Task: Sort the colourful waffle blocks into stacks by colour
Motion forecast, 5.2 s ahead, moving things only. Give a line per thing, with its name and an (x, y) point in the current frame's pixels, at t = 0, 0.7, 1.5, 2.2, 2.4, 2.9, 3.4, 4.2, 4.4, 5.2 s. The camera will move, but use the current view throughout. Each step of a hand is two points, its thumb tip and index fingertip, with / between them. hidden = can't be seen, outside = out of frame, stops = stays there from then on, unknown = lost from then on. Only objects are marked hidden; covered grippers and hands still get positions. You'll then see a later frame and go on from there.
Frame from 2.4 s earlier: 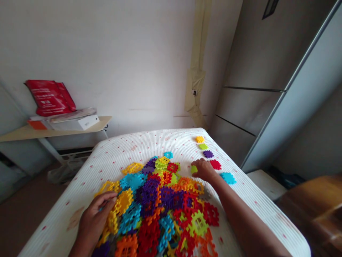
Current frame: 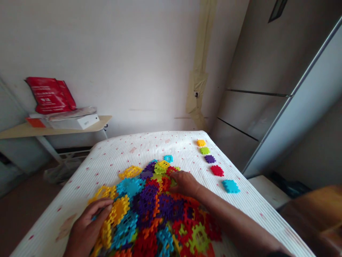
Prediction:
lime green waffle block: (174, 183) (183, 172) (189, 170) (199, 151) (203, 147) (204, 149) stops
left hand: (110, 205)/(111, 203) (110, 206)/(112, 203) (110, 205)/(112, 204) (110, 206)/(112, 204) (110, 206)/(112, 203) (110, 205)/(112, 204) (112, 204)/(112, 204) (158, 219)/(164, 216) (176, 217)/(183, 205) (170, 211)/(177, 184)
right hand: (170, 190)/(171, 180) (186, 168)/(183, 166) (190, 175)/(189, 167) (199, 157)/(197, 150) (204, 152)/(202, 145) (207, 153)/(203, 147) unknown

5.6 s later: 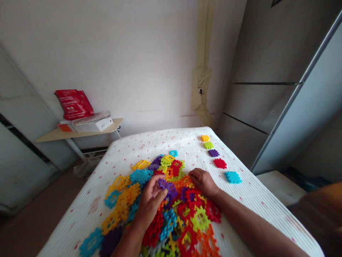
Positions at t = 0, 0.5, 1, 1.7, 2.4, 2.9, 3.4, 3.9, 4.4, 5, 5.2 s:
purple waffle block: (165, 186) (167, 191) (169, 192) (170, 193) (170, 191) (169, 192) (170, 191) (201, 155) stops
left hand: (166, 189)/(165, 179) (162, 189)/(161, 177) (163, 190)/(163, 185) (164, 192)/(164, 189) (165, 190)/(164, 185) (165, 191)/(163, 182) (167, 189)/(163, 180) (166, 189)/(165, 182) (167, 192)/(167, 185) (169, 198)/(174, 185) (170, 198)/(174, 183)
right hand: (191, 176)/(189, 178) (191, 176)/(188, 178) (191, 176)/(188, 178) (191, 176)/(188, 179) (179, 209)/(173, 188) (173, 201)/(166, 190) (176, 196)/(169, 184) (205, 159)/(199, 154) (205, 160)/(200, 156) (190, 174)/(184, 171) (188, 177)/(183, 176)

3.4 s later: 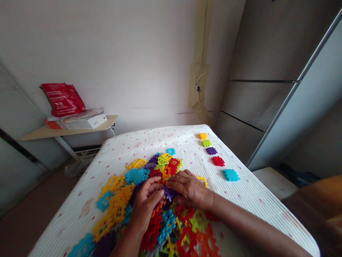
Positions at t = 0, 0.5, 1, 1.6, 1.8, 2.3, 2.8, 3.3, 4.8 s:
purple waffle block: (168, 192) (199, 153) (199, 154) (200, 154) (200, 154) (200, 154) (200, 154) hidden hidden
purple waffle block: hidden (170, 190) (170, 190) (172, 192) (170, 192) (170, 191) (166, 196) (196, 154) (201, 153)
left hand: (164, 190)/(160, 180) (164, 189)/(162, 182) (165, 192)/(164, 185) (166, 198)/(172, 184) (167, 199)/(172, 182) (165, 192)/(161, 177) (164, 191)/(154, 173) (164, 190)/(161, 178) (173, 204)/(182, 199)
right hand: (174, 196)/(167, 184) (203, 157)/(197, 152) (203, 158)/(198, 154) (188, 173)/(182, 170) (186, 176)/(181, 175) (182, 189)/(172, 178) (170, 195)/(158, 189) (199, 159)/(192, 152) (194, 178)/(189, 176)

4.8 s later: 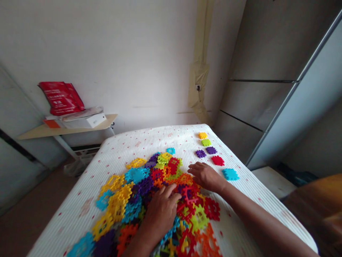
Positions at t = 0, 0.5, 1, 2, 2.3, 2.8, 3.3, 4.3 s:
purple waffle block: (182, 191) (181, 193) (179, 192) (171, 182) (170, 185) (188, 162) (200, 151) (201, 153)
left hand: (173, 203)/(182, 198) (171, 206)/(177, 205) (170, 203)/(175, 204) (167, 190)/(167, 193) (168, 191)/(167, 195) (170, 191)/(172, 191) (169, 191)/(172, 193) (169, 197)/(172, 193)
right hand: (194, 177)/(189, 175) (190, 181)/(186, 179) (190, 181)/(187, 179) (181, 191)/(177, 174) (171, 197)/(169, 175) (189, 168)/(183, 154) (203, 156)/(197, 151) (198, 170)/(190, 161)

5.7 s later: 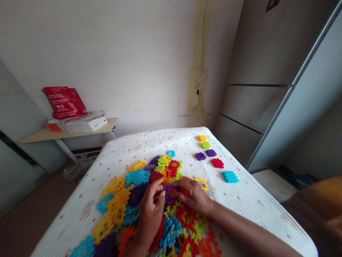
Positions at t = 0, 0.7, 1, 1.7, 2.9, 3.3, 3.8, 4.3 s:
purple open-frame waffle block: (170, 190) (171, 191) (171, 191) (170, 189) (170, 191) (175, 185) (180, 178) (190, 159)
left hand: (162, 191)/(162, 181) (171, 196)/(170, 188) (170, 195)/(169, 189) (166, 195)/(164, 182) (167, 194)/(166, 199) (167, 193)/(167, 195) (168, 194)/(170, 194) (169, 193)/(171, 196)
right hand: (176, 194)/(172, 188) (181, 192)/(177, 191) (181, 191)/(177, 191) (176, 200)/(174, 193) (176, 195)/(169, 186) (175, 197)/(167, 189) (184, 182)/(179, 171) (192, 164)/(188, 157)

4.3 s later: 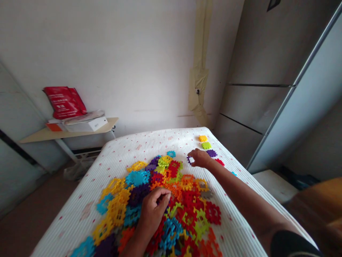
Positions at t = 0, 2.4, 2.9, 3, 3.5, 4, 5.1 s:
left hand: (169, 194)/(171, 197) (170, 196)/(172, 197) (156, 186)/(158, 185) (152, 183)/(154, 182) (95, 168)/(96, 168) (62, 164)/(62, 168) outside

